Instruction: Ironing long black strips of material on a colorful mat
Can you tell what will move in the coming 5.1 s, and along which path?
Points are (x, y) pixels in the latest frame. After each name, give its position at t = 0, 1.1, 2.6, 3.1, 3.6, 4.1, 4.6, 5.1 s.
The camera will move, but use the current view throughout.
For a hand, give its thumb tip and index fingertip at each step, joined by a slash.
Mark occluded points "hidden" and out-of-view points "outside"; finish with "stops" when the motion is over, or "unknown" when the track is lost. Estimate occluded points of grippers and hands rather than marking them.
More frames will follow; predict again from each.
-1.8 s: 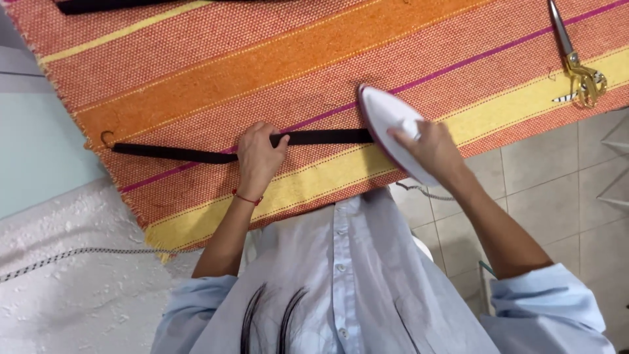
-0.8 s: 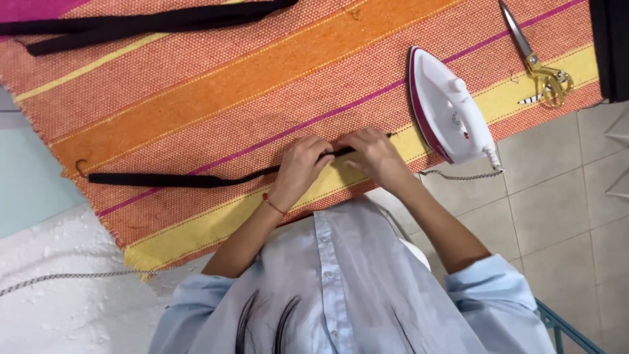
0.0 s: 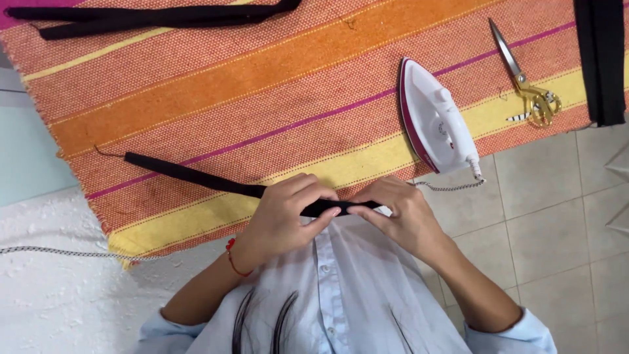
long black fabric strip: (258, 192) (330, 244) (338, 241) (329, 241) (169, 243) (263, 190) (262, 193) (261, 198)
left hand: (336, 210)/(336, 199) (365, 335)/(378, 322) (360, 258)/(358, 250) (348, 247)/(347, 244) (145, 254)/(133, 238) (324, 151)/(325, 148) (325, 151)/(318, 149) (327, 154)/(319, 152)
right hand: (352, 212)/(354, 205) (390, 325)/(396, 309) (367, 248)/(377, 257) (358, 248)/(366, 250) (325, 208)/(317, 207) (337, 182)/(339, 154) (331, 186)/(353, 150) (426, 126)/(455, 110)

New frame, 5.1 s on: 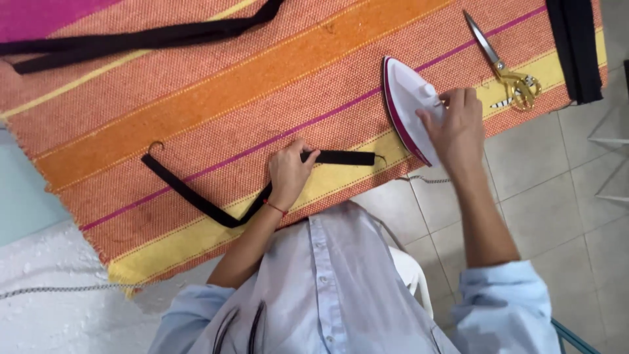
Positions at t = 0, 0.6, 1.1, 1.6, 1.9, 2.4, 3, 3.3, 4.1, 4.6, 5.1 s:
white and magenta iron: (418, 112) (339, 164) (328, 160) (316, 150) (306, 153) (310, 165) (369, 152) (414, 129) (417, 120) stops
long black fabric strip: (255, 205) (248, 210) (235, 212) (236, 214) (235, 216) (236, 214) (239, 213) (239, 212) (217, 218) (238, 195) (220, 175)
left hand: (317, 153)/(309, 152) (310, 153)/(305, 151) (299, 151)/(296, 149) (289, 158)/(286, 153) (289, 160)/(285, 154) (283, 158)/(281, 157) (284, 159)/(281, 157) (288, 167)/(286, 161) (277, 200)/(278, 195) (260, 195)/(257, 189) (118, 213)/(114, 199)
right hand: (414, 115)/(441, 97) (330, 160)/(349, 171) (318, 163)/(336, 173) (310, 149)/(325, 162) (291, 154)/(317, 160) (294, 164)/(317, 169) (363, 148)/(379, 160) (414, 122)/(433, 127) (288, 203)/(291, 195) (293, 186)/(296, 181) (307, 155)/(311, 154)

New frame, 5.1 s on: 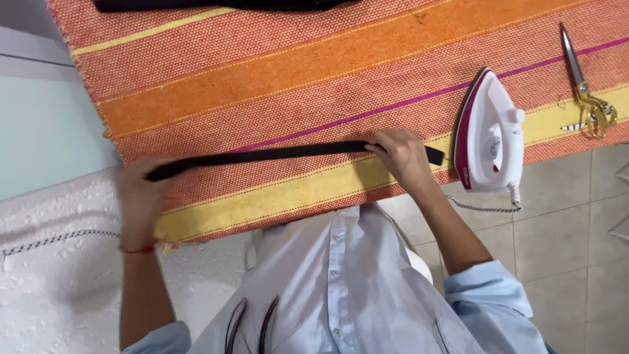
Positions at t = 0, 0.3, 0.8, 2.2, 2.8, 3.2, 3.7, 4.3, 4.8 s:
long black fabric strip: (285, 152) (298, 153) (297, 156) (303, 163) (303, 164) (303, 166) (302, 166) (301, 167) (292, 162)
left hand: (181, 174)/(179, 160) (238, 160)/(242, 153) (319, 158)/(316, 152) (318, 162)/(321, 164) (321, 165)/(323, 158) (323, 167)/(321, 167) (323, 164)/(320, 164) (319, 160)/(322, 157) (303, 157)/(302, 155)
right hand: (371, 145)/(375, 145) (360, 154)/(367, 141) (333, 157)/(333, 149) (332, 160)/(334, 156) (332, 161)/(336, 156) (333, 162)/(335, 158) (334, 161)/(336, 159) (337, 155)/(339, 155) (416, 127)/(418, 130)

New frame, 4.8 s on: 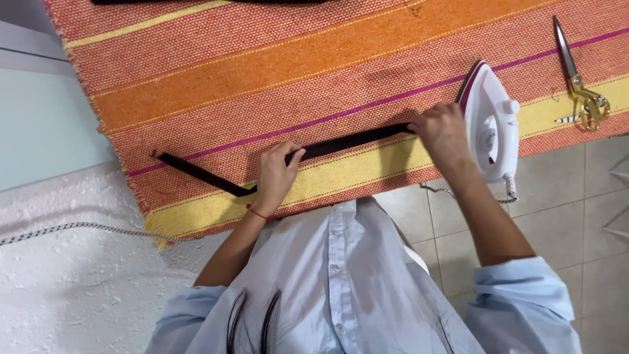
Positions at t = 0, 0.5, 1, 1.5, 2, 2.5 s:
white and magenta iron: (486, 125) (480, 127) (353, 152) (340, 135) (344, 157) (389, 134)
left hand: (303, 152)/(302, 151) (318, 146)/(314, 146) (319, 146)/(316, 145) (312, 151)/(312, 155) stops
right hand: (415, 125)/(417, 128) (486, 123)/(503, 128) (344, 158)/(365, 160) (331, 142)/(354, 145) (330, 156)/(354, 158) (378, 132)/(396, 140)

